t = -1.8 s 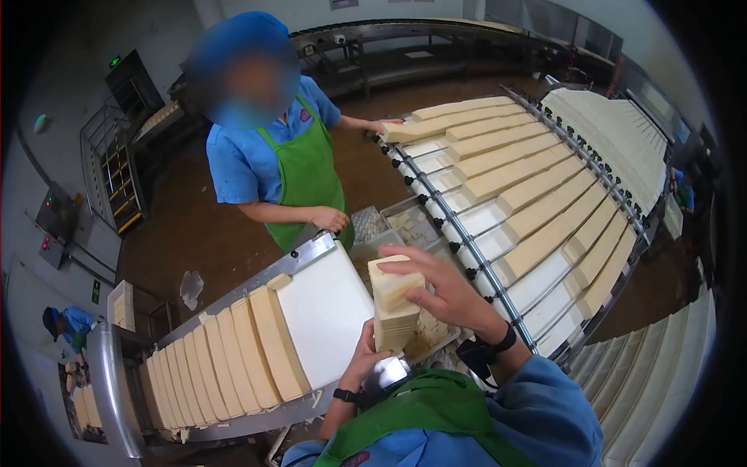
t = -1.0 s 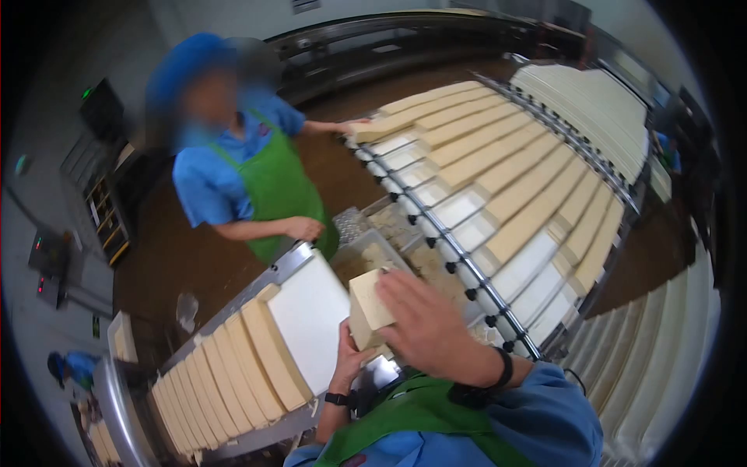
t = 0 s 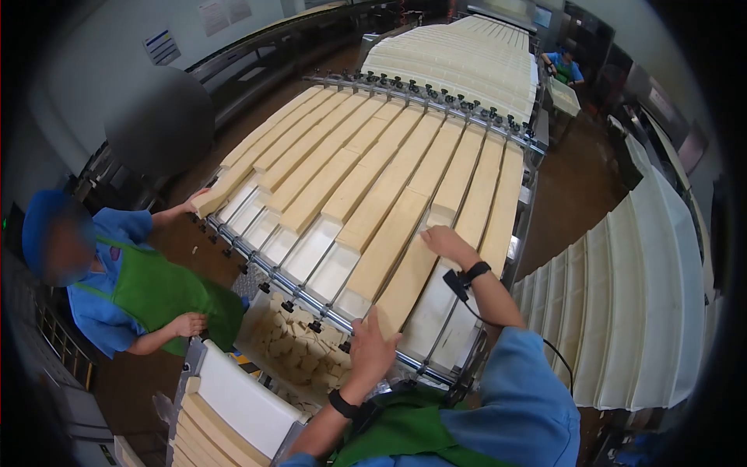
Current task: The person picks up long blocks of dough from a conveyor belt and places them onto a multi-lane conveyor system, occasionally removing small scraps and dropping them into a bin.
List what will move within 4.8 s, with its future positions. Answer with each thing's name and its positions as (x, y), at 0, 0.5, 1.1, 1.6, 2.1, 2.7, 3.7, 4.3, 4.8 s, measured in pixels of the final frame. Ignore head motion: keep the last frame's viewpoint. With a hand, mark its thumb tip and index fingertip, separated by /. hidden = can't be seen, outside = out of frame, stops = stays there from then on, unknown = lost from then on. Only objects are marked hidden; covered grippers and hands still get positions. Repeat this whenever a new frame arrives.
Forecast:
long dough block: (407, 284) (411, 272) (418, 255) (411, 261) (417, 250) stops
long dough block: (218, 434) (218, 434) (218, 434) (218, 434) (218, 434) (228, 423) (239, 401) (389, 328) (430, 321)
thin dough scrap: hidden hidden (379, 309) (294, 361) hidden hidden hidden hidden hidden
thin dough scrap: hidden hidden hidden (387, 303) (360, 322) hidden hidden hidden hidden
left hand: (397, 338)/(372, 308) (396, 325)/(370, 299) (387, 311)/(370, 301) (295, 359)/(280, 356) (280, 400)/(267, 391) (270, 447)/(250, 458) (270, 434)/(241, 437) (373, 388)/(347, 359) (414, 370)/(394, 339)
right hand: (422, 238)/(427, 237) (437, 214)/(436, 214) (390, 298)/(396, 259) (392, 308)/(390, 291) (366, 329)/(362, 322) (199, 400)/(186, 389) (221, 374)/(221, 355) (437, 268)/(447, 257) (438, 262)/(456, 255)

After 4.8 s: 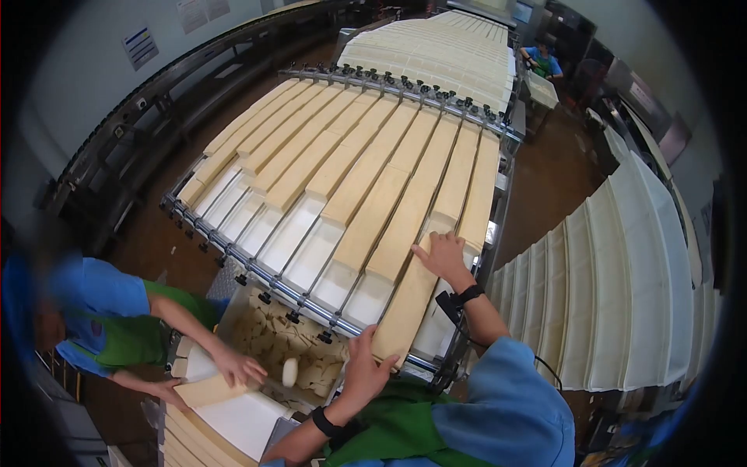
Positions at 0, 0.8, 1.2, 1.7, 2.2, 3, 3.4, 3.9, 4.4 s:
long dough block: (409, 306) (415, 275) (411, 274) (403, 275) (395, 277) stops
long dough block: (203, 444) (203, 444) (203, 444) (203, 444) (204, 430) (212, 414) (214, 406) (302, 347) (439, 328)
square dough scrap: hidden (393, 333) (273, 354) hidden hidden hidden hidden hidden hidden
left hand: (396, 357)/(373, 326) (385, 336)/(376, 299) (277, 357)/(251, 350) (239, 443)/(221, 443) (250, 451)/(234, 463) (250, 440)/(225, 446) (249, 430)/(226, 438) (289, 388)/(263, 372) (426, 380)/(404, 342)
right hand: (414, 248)/(433, 241) (396, 329)/(399, 294) (375, 281)/(374, 239) (391, 266)/(386, 226) (186, 406)/(170, 398) (187, 378)/(184, 360) (195, 378)/(193, 362) (338, 309)/(352, 285) (452, 265)/(460, 254)

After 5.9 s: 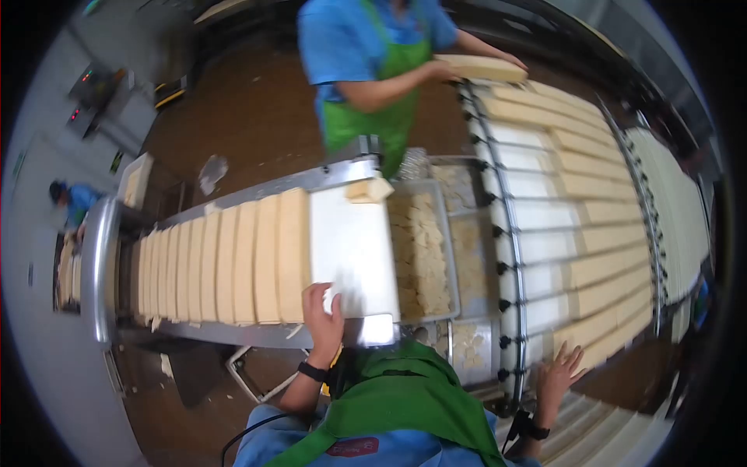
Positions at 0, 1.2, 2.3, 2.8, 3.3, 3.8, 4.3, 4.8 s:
long dough block: (601, 348) (616, 334) (616, 334) (616, 334) (616, 334) hidden hidden hidden
long dough block: (293, 256) (340, 251) (543, 212) (554, 209) (563, 209) stops
long dough block: (246, 263) (246, 263) (246, 263) (246, 263) (246, 263) (290, 257) (298, 255) (339, 254)
left hand: (340, 297)/(328, 283) (331, 302)/(297, 282) (531, 219)/(526, 188) (522, 218)/(522, 195) (435, 247)/(438, 228) (293, 311)/(264, 311) (302, 304)/(270, 297) (323, 301)/(293, 279)
right hand: (544, 368)/(569, 342) (346, 204)/(362, 190) (562, 208)/(573, 213) (522, 220)/(537, 198) (522, 212)/(539, 188) (287, 224)/(280, 206) (285, 217)/(288, 201) (348, 218)/(358, 205)

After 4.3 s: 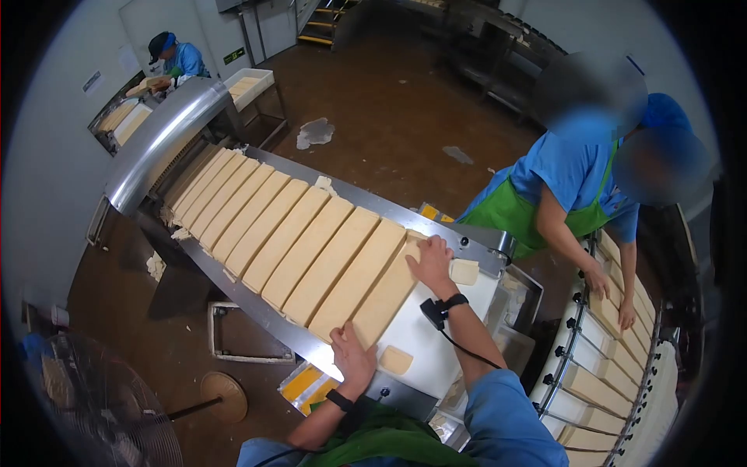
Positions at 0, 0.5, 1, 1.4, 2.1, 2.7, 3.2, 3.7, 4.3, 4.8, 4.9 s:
long dough block: (386, 293) (428, 320) (537, 371) (571, 407) (589, 410) stops
thin dough scrap: hidden hidden hidden hidden (563, 398) (509, 365) hidden hidden hidden hidden hidden
square dough scrap: hidden hidden hidden hidden hidden hidden hidden (583, 398) (560, 394) (530, 382) (530, 382)
left hand: (376, 348)/(352, 324) (393, 354)/(382, 321) (491, 375)/(508, 353) (551, 415)/(572, 393) (560, 398)/(573, 381) (505, 372)/(511, 350) (476, 398)/(482, 380) (466, 401)/(469, 388) (462, 403)/(465, 393) stops
right hand: (408, 258)/(419, 245) (463, 301)/(476, 294) (567, 379)/(580, 378) (588, 406)/(590, 408) (557, 405)/(577, 396) (550, 404)/(572, 395) (554, 402)/(569, 397) (555, 403)/(563, 400) (545, 399)/(555, 395) (555, 395)/(580, 393) (555, 398)/(579, 395)

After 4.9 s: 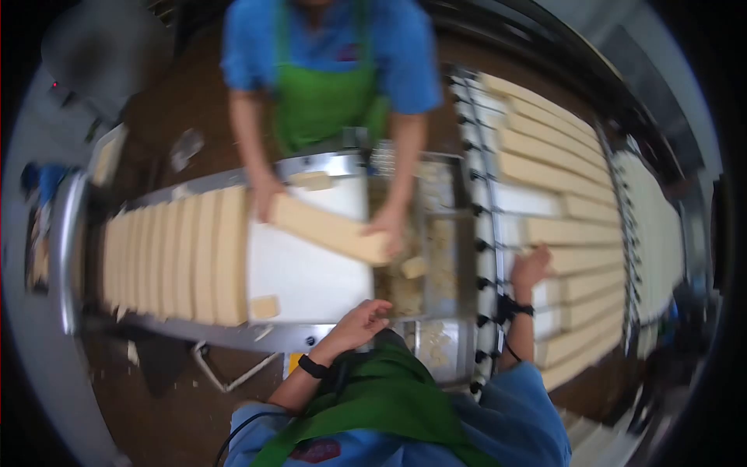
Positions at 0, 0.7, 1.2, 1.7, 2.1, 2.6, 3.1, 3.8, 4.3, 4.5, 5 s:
long dough block: (231, 257) (209, 259) (230, 261) (312, 265) (524, 296) (574, 298) (500, 313) (469, 342) (400, 300) (387, 300) (536, 326)
small stack of dough slices: hidden hidden hidden hidden hidden (524, 264) (462, 242) (441, 271) (499, 276) (479, 280) hidden
left hand: (386, 323)/(389, 306) (250, 308)/(218, 303) (265, 304)/(233, 288) (285, 302)/(266, 277) (413, 299)/(420, 270) (446, 302)/(425, 260) (398, 318)/(385, 271) (387, 331)/(383, 276) (384, 334)/(384, 292) (379, 332)/(381, 301) (409, 313)/(404, 268)
right hand: (517, 258)/(544, 244) (240, 215)/(238, 194) (268, 212)/(280, 195) (344, 241)/(365, 226) (519, 286)/(545, 281) (553, 318)/(594, 282) (517, 294)/(528, 274) (452, 349)/(480, 287) (509, 284)/(493, 254) (497, 289)/(531, 251) (496, 318)/(530, 294)

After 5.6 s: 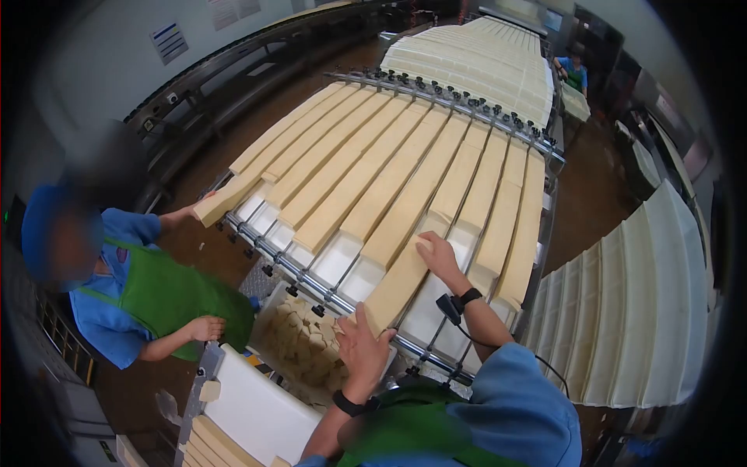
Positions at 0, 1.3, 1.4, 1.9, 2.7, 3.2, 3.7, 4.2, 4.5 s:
long dough block: (396, 286) (387, 262) (394, 268) (300, 344) stops
long dough block: (222, 444) (222, 444) (222, 444) (222, 444) (249, 432) (262, 420) (369, 333) (450, 266) (456, 254)
left hand: (390, 334)/(360, 306) (378, 311)/(360, 280) (367, 321)/(346, 290) (260, 466)/outside (278, 460)/outside (282, 453)/(256, 455) (345, 387)/(321, 367) (438, 315)/(423, 290) (424, 321)/(420, 296)
right hand: (418, 241)/(420, 238) (388, 308)/(387, 275) (390, 306)/(387, 274) (247, 405)/(229, 393) (223, 407)/(219, 394) (244, 399)/(239, 381) (405, 292)/(416, 273) (453, 242)/(468, 222) (426, 312)/(427, 275)

